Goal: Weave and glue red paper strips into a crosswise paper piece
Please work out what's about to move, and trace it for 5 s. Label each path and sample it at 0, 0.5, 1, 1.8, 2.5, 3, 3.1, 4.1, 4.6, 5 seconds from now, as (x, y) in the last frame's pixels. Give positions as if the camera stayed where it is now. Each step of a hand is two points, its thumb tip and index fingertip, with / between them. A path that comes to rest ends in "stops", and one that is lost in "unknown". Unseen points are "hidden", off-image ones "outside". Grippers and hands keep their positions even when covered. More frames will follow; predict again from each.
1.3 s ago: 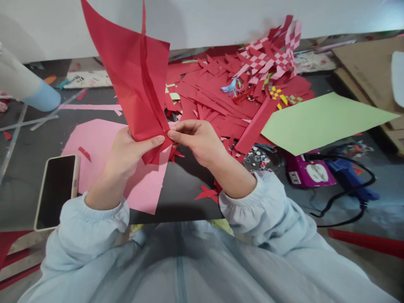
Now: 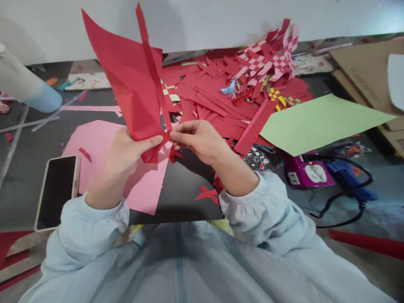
red paper sheet: (133, 84) (131, 83) (146, 103) (142, 116) (139, 128) stops
torn red paper strip: (153, 72) (154, 68) (162, 103) (166, 112) (154, 134) (144, 143) (144, 142) (164, 141) (166, 142) (167, 144)
right hand: (164, 136)/(172, 138) (164, 134)/(172, 137) (161, 139)/(170, 136) (168, 133)/(173, 136) (159, 153)/(161, 142) (158, 177)/(154, 170) (159, 180)/(155, 173) (165, 130)/(169, 128) (167, 127)/(174, 126) (168, 127)/(178, 121)

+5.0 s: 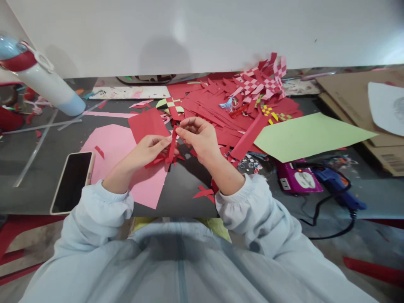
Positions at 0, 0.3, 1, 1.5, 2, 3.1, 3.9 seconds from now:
torn red paper strip: (172, 145) (172, 143) (177, 138) (180, 135) (181, 134) (174, 128) (168, 128)
left hand: (176, 139)/(169, 152) (181, 147)/(175, 157) (181, 151)/(175, 162) (180, 151)/(176, 161) (179, 150)/(177, 159) (176, 142)/(172, 155) (157, 133)/(160, 118)
right hand: (174, 130)/(182, 126) (173, 131)/(179, 128) (181, 124)/(188, 122) (187, 116)/(195, 116) (191, 115)/(199, 113) (191, 109)/(195, 113) (174, 124)/(176, 128)

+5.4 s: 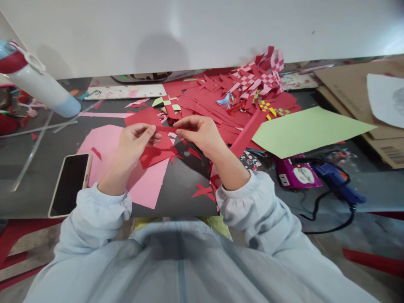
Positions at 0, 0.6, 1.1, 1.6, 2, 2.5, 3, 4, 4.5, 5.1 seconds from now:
torn red paper strip: (166, 130) (166, 131) (161, 133) (166, 142) (167, 146) (168, 149) (169, 148) (172, 149) (174, 148) (175, 146)
left hand: (157, 125)/(158, 134) (158, 129)/(159, 135) (167, 137)/(166, 142) (167, 148)/(167, 150) (165, 151)/(166, 152) (165, 153)/(166, 155) (167, 152)/(166, 155) (169, 149)/(165, 153) (172, 147)/(166, 151) (171, 144)/(166, 148)
right hand: (175, 134)/(174, 128) (174, 133)/(174, 129) (169, 136)/(168, 136) (169, 142)/(169, 145) (170, 145)/(171, 148) (171, 147)/(172, 149) (172, 146)/(173, 148) (184, 127)/(187, 125) (222, 92)/(218, 99) (209, 117)/(207, 113)

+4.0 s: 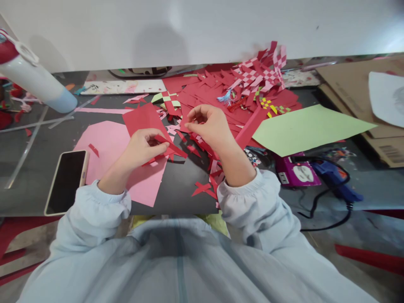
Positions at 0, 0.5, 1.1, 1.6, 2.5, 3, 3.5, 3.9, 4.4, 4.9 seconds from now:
torn red paper strip: (171, 146) (173, 145) (174, 143) (174, 143) (175, 143) (174, 141) (174, 130) (173, 136) (169, 127) (169, 124)
folded red paper strip: hidden hidden (205, 113) (199, 114) (198, 115) (193, 115) (192, 114) (196, 112) (195, 108) (195, 105)
left hand: (168, 146)/(164, 150) (171, 144)/(165, 148) (170, 142)/(165, 145) (172, 142)/(166, 146) (172, 143)/(169, 146) (170, 136)/(167, 149) (162, 129)/(162, 140) (157, 128)/(159, 129) (154, 127)/(153, 126) (152, 125)/(151, 125)
right hand: (184, 124)/(186, 121) (223, 88)/(218, 95) (208, 114)/(207, 110) (205, 117)/(205, 116) (205, 115)/(202, 112) (194, 114)/(196, 113) (193, 112)/(199, 109) (198, 110)/(203, 108) (198, 106)/(204, 107) (199, 106)/(203, 105)

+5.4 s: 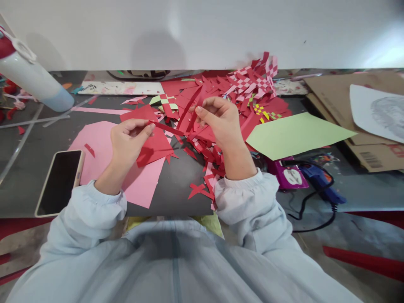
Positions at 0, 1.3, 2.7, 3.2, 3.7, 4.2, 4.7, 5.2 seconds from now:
torn red paper strip: (167, 129) (172, 135) (167, 129) (167, 129) (161, 126) (161, 126) (158, 120) (163, 122)
folded red paper strip: (192, 109) (189, 114) (190, 113) (187, 121) (172, 130) (168, 135) (166, 130) (174, 126)
left hand: (152, 127)/(150, 127) (153, 128)/(149, 128) (154, 130)/(150, 128) (153, 130)/(151, 129) (153, 128)/(152, 128) (153, 129)/(151, 129) (151, 120)/(149, 124) (162, 126)/(161, 133)
right hand: (193, 108)/(200, 110) (188, 113)/(198, 115) (193, 113)/(200, 115) (188, 120)/(191, 122) (168, 140)/(174, 140) (160, 143)/(170, 147) (163, 134)/(165, 130) (163, 128)/(172, 132)

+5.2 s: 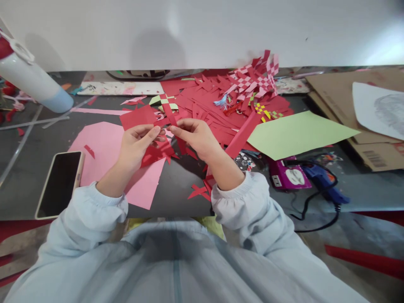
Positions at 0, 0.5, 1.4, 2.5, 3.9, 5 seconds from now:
torn red paper strip: (163, 123) (163, 126) (165, 135) (168, 142) (171, 145) (174, 151)
folded red paper strip: (174, 126) (173, 125) (177, 125) (184, 120) (185, 126) (184, 121)
left hand: (162, 126)/(161, 133) (159, 127)/(158, 134) (163, 130)/(160, 135) (170, 137)/(166, 140) (173, 138)/(167, 144) (168, 137)/(162, 139)
right hand: (163, 129)/(172, 132) (163, 128)/(171, 136) (156, 140)/(166, 144) (168, 125)/(173, 131) (166, 131)/(171, 135) (162, 134)/(170, 137)

